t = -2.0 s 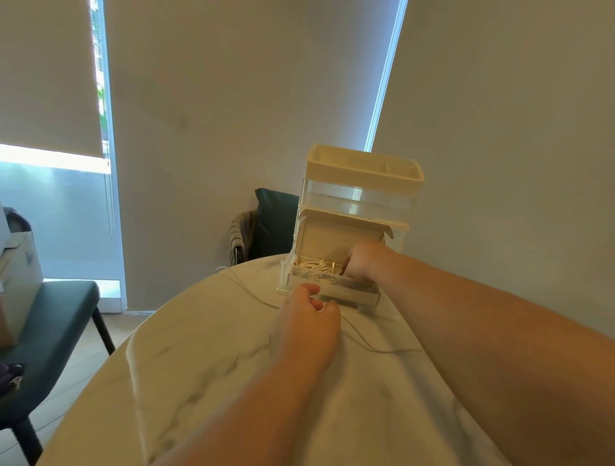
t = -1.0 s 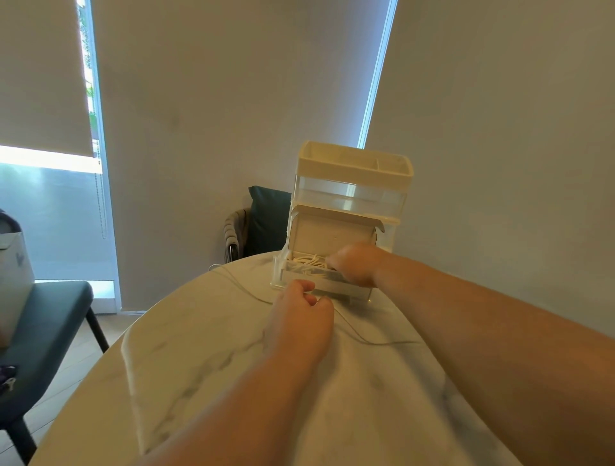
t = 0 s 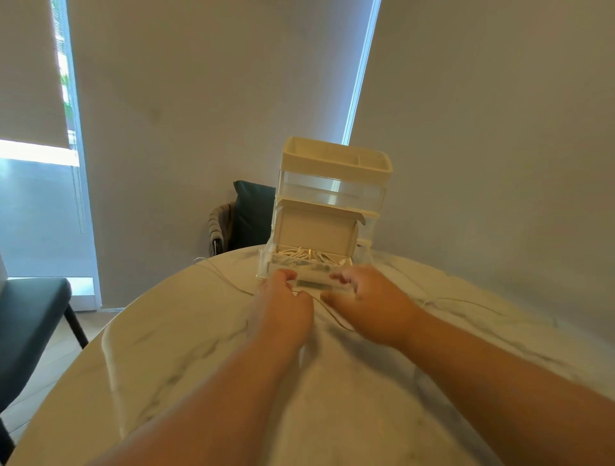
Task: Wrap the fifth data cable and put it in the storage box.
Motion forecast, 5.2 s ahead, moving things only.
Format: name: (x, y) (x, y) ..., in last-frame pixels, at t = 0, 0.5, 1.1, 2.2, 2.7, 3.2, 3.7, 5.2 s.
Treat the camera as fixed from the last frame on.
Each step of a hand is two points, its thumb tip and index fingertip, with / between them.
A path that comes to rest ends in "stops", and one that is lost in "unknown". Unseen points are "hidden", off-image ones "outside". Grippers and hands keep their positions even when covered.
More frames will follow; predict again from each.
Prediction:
long white data cable: (327, 309) (358, 335) (398, 340) (420, 363) (420, 379) (398, 346) (420, 298) (415, 359)
left hand: (298, 292)/(294, 269) (317, 299)/(321, 299) (384, 331)/(384, 330) (398, 386)/(403, 356) (353, 341)/(356, 347) (350, 329)/(344, 330) (344, 294)/(350, 309) (377, 299)/(386, 303)
right hand: (320, 290)/(321, 285) (375, 402)/(378, 348) (406, 351)/(396, 331) (427, 362)/(417, 332) (479, 368)/(464, 358) (433, 359)/(425, 366) (469, 334)/(463, 335) (442, 378)/(462, 402)

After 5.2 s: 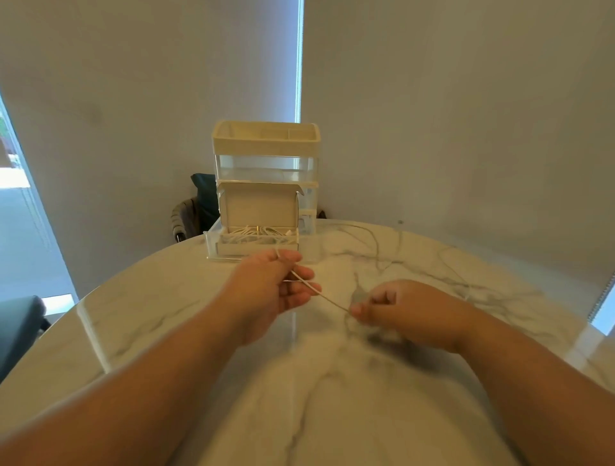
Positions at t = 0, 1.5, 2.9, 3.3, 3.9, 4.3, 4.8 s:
long white data cable: (329, 299) (354, 287) (382, 295) (365, 293) (362, 301) (342, 306) (319, 285)
left hand: (293, 254)/(303, 257) (312, 262)/(329, 275) (387, 316)/(393, 337) (346, 295)/(361, 301) (342, 293)/(356, 292) (336, 288)/(339, 286) (278, 240)/(297, 247)
right hand: (348, 309)/(369, 326) (364, 264)/(360, 282) (405, 234)/(404, 226) (396, 248)/(374, 289) (383, 266)/(379, 262) (349, 291)/(343, 298) (341, 319)/(338, 298)

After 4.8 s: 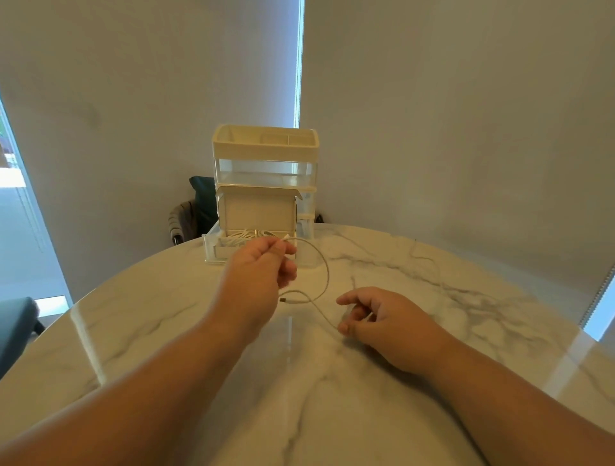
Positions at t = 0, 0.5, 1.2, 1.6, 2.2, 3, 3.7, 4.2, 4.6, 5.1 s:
long white data cable: (317, 288) (328, 279) (344, 276) (331, 274) (311, 291) (314, 286) (322, 286) (313, 290) (312, 286) (318, 282)
left hand: (277, 243)/(296, 251) (290, 246)/(307, 251) (325, 259)/(320, 293) (323, 256)/(351, 264) (308, 249)/(334, 246) (300, 248)/(330, 247) (302, 254)/(328, 256) (296, 244)/(321, 250) (309, 250)/(333, 254) (309, 253)/(329, 257)
right hand: (338, 323)/(335, 302) (326, 330)/(326, 282) (375, 263)/(342, 275) (334, 287)/(320, 302) (321, 318)/(322, 333) (328, 313)/(328, 324) (326, 314)/(326, 327) (327, 313)/(331, 326) (329, 315)/(329, 327) (331, 331)/(333, 327)

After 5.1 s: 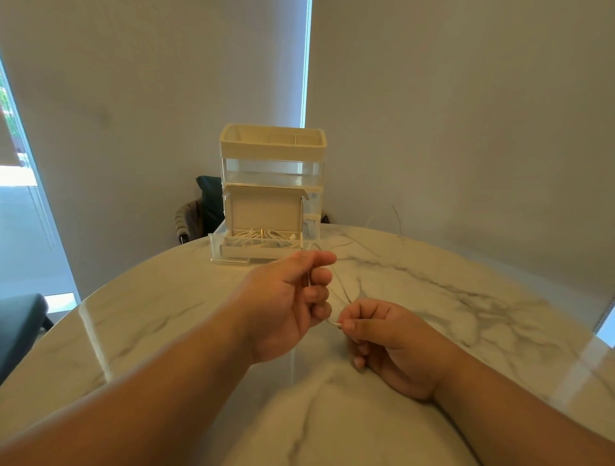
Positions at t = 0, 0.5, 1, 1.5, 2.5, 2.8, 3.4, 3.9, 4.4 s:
long white data cable: (325, 283) (326, 281) (331, 278) (352, 276) (338, 264) (320, 281) (301, 292) (299, 291) (309, 298)
left hand: (315, 253)/(336, 258) (312, 248)/(333, 254) (314, 249)/(320, 263) (336, 268)/(342, 285) (309, 237)/(313, 241) (290, 233)/(290, 235) (283, 239)/(303, 234) (286, 244)/(302, 238) (314, 265)/(331, 261)
right hand: (337, 333)/(339, 329) (338, 315)/(333, 326) (357, 287)/(350, 289) (368, 268)/(350, 274) (339, 309)/(333, 306) (336, 313)/(321, 323) (320, 332)/(298, 313) (324, 323)/(315, 322) (334, 309)/(324, 306)

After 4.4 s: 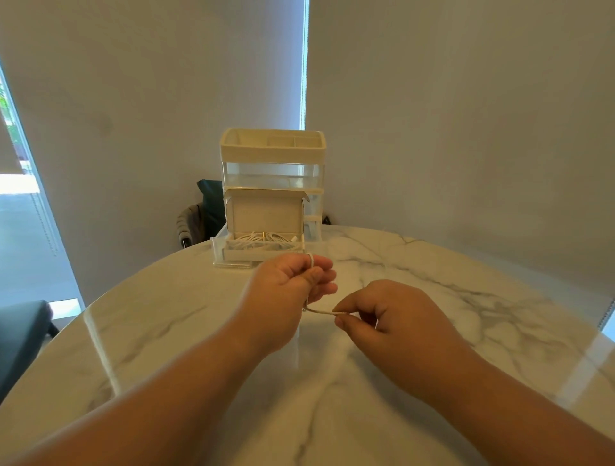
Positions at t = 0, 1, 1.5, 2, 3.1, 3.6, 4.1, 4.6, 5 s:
long white data cable: (311, 301) (347, 300) (341, 305) (345, 311) (347, 317) (346, 295) (331, 301) (319, 292) (301, 286)
left hand: (316, 268)/(333, 263) (348, 301)/(358, 320) (345, 321)/(358, 324) (338, 323)/(358, 332) (347, 319)/(361, 336) (336, 299)/(337, 318) (321, 268)/(295, 293) (295, 253)/(271, 279) (265, 249)/(263, 258)
right hand: (336, 312)/(326, 308) (352, 300)/(343, 311) (344, 310)/(339, 330) (355, 300)/(344, 296) (360, 302)/(348, 303) (361, 291)/(350, 295) (353, 292)/(336, 299) (338, 308)/(321, 307) (324, 340)/(301, 308)

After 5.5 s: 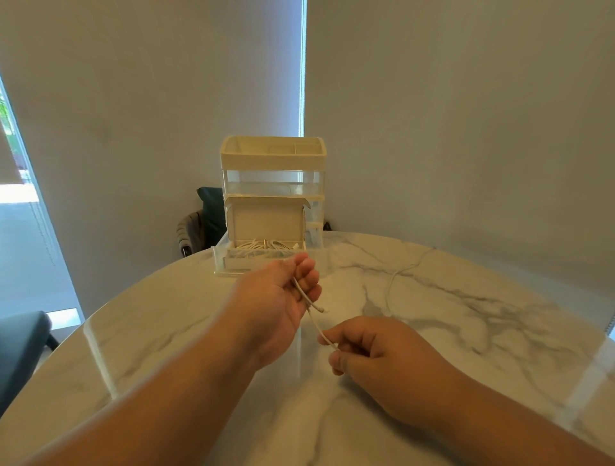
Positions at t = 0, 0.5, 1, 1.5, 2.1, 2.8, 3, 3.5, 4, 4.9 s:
long white data cable: (308, 303) (306, 301) (344, 305) (337, 339) (347, 327) (350, 320) (355, 315) (352, 336) (350, 322) (348, 314)
left hand: (293, 260)/(309, 253) (306, 264)/(315, 257) (346, 310)/(346, 333) (354, 334)/(358, 341) (349, 342)/(368, 344) (349, 342)/(369, 344) (345, 339)/(363, 348) (366, 333)/(380, 345) (367, 303)/(388, 312) (356, 296)/(378, 301)
right hand: (331, 351)/(317, 344) (331, 340)/(323, 337) (345, 328)/(333, 328) (350, 323)/(341, 337) (366, 308)/(358, 305) (366, 306)/(363, 308) (364, 306)/(363, 308) (362, 312)/(366, 313) (371, 289)/(353, 289) (346, 336)/(337, 287)

